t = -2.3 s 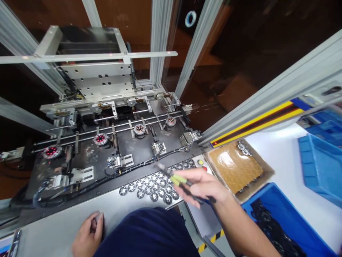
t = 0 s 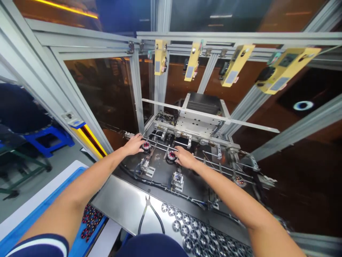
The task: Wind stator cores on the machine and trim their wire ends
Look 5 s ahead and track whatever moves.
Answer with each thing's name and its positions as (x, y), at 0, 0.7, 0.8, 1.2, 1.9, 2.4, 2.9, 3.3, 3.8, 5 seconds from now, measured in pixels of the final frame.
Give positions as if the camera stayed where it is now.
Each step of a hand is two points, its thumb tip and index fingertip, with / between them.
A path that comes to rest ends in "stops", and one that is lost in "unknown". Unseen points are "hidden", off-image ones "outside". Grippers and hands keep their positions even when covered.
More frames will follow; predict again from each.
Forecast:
red-wire wound stator: (146, 146) (145, 147) (145, 145) (145, 145) (135, 150) (122, 199) stops
red-wire wound stator: (172, 154) (171, 155) (171, 155) (171, 155) (182, 211) (131, 199) stops
copper-wire wound stator: (202, 167) (202, 167) (202, 167) (202, 167) (202, 167) (202, 167) (202, 167) (200, 169) (201, 169) (203, 197)
left hand: (145, 147)/(147, 141) (146, 148)/(147, 144) (146, 148)/(148, 145) (148, 147)/(149, 144) (136, 154)/(138, 152) (128, 203)/(127, 196) (145, 183)/(146, 177) (198, 171)/(204, 167) (201, 173)/(203, 169) (198, 202)/(211, 187)
right hand: (174, 160)/(173, 154) (169, 160)/(167, 154) (169, 159)/(168, 154) (168, 157)/(168, 153) (183, 213)/(178, 217) (125, 206)/(125, 201) (216, 190)/(211, 186) (239, 185)/(239, 180) (236, 186)/(235, 182) (236, 185)/(234, 181)

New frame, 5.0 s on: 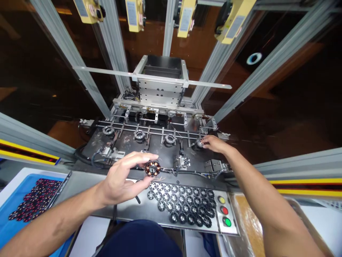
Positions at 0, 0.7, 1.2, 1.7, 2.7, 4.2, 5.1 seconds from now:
copper-wire wound stator: (152, 168) (73, 206) (89, 197) (93, 197) stops
copper-wire wound stator: (201, 143) (143, 177) (100, 198) (102, 196) stops
bare stator core: (138, 183) (138, 183) (138, 183) (137, 184) (72, 224) (105, 126) (109, 129)
left hand: (149, 175)/(151, 158) (79, 207)/(66, 197) (94, 200)/(87, 191) (77, 213)/(66, 202) (44, 238)/(73, 211) (91, 195)/(81, 185) (96, 189)/(85, 181)
right hand: (200, 145)/(199, 143) (146, 184)/(140, 182) (107, 201)/(106, 196) (137, 191)/(133, 186) (76, 234)/(54, 228) (107, 129)/(109, 133) (105, 131)/(107, 128)

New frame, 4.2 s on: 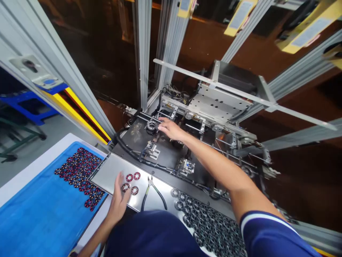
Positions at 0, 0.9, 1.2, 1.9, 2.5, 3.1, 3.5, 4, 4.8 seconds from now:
bare stator core: hidden hidden hidden hidden (180, 208) (175, 210) (157, 226) (158, 210) (182, 140)
left hand: (128, 186)/(119, 173) (130, 181)/(123, 169) (130, 181)/(123, 169) (131, 181)/(123, 170) (126, 192)/(119, 178) (133, 204)/(134, 194) (155, 233)/(158, 195) (156, 213)/(155, 196) (144, 194)/(139, 180)
right hand: (158, 128)/(158, 132) (148, 126)/(149, 123) (148, 128)/(149, 124) (154, 137)/(150, 128) (185, 208)/(180, 205) (173, 214)/(172, 214) (158, 242)/(151, 225) (167, 220)/(161, 209) (183, 139)/(182, 143)

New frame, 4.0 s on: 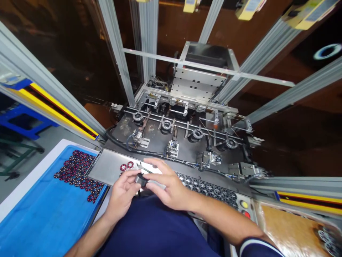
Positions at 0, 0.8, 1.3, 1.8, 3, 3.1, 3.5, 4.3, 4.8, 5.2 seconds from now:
bare stator core: (142, 180) (167, 124) stops
bare stator core: hidden (168, 171) (168, 171) (168, 171) (163, 192) (164, 193) (173, 208) (197, 134) stops
left hand: (140, 183)/(140, 172) (134, 175)/(130, 165) (137, 174)/(135, 167) (160, 180)/(164, 173) (162, 202)/(161, 187) (162, 198)/(162, 186) (169, 214)/(181, 203) (170, 205)/(182, 197) (173, 202)/(173, 196) (175, 197)/(176, 193)
right hand: (147, 185)/(142, 177) (168, 123)/(168, 127) (164, 127)/(163, 124) (164, 126)/(164, 124) (166, 200)/(162, 187) (170, 203)/(168, 188) (185, 218)/(179, 219) (200, 135)/(198, 137) (195, 136)/(194, 134) (198, 136)/(196, 133)

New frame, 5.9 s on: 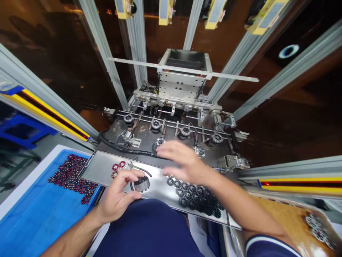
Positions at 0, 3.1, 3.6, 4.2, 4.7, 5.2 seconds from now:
bare stator core: (141, 184) (218, 140) stops
right hand: (164, 165)/(157, 149) (228, 156)/(215, 140) (214, 142)/(201, 132) (199, 136)/(187, 132) (231, 198)/(239, 187) (225, 219)/(236, 211)

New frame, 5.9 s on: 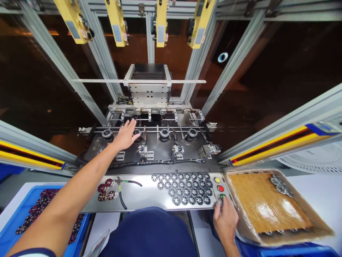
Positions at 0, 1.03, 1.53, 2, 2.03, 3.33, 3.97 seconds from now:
left hand: (139, 135)/(137, 123) (106, 186)/(96, 179) unknown
right hand: (218, 204)/(224, 196) (217, 200)/(220, 189) (217, 202)/(222, 193) (216, 197)/(220, 187) (216, 197)/(220, 186) (213, 195)/(218, 185) (213, 194)/(218, 185)

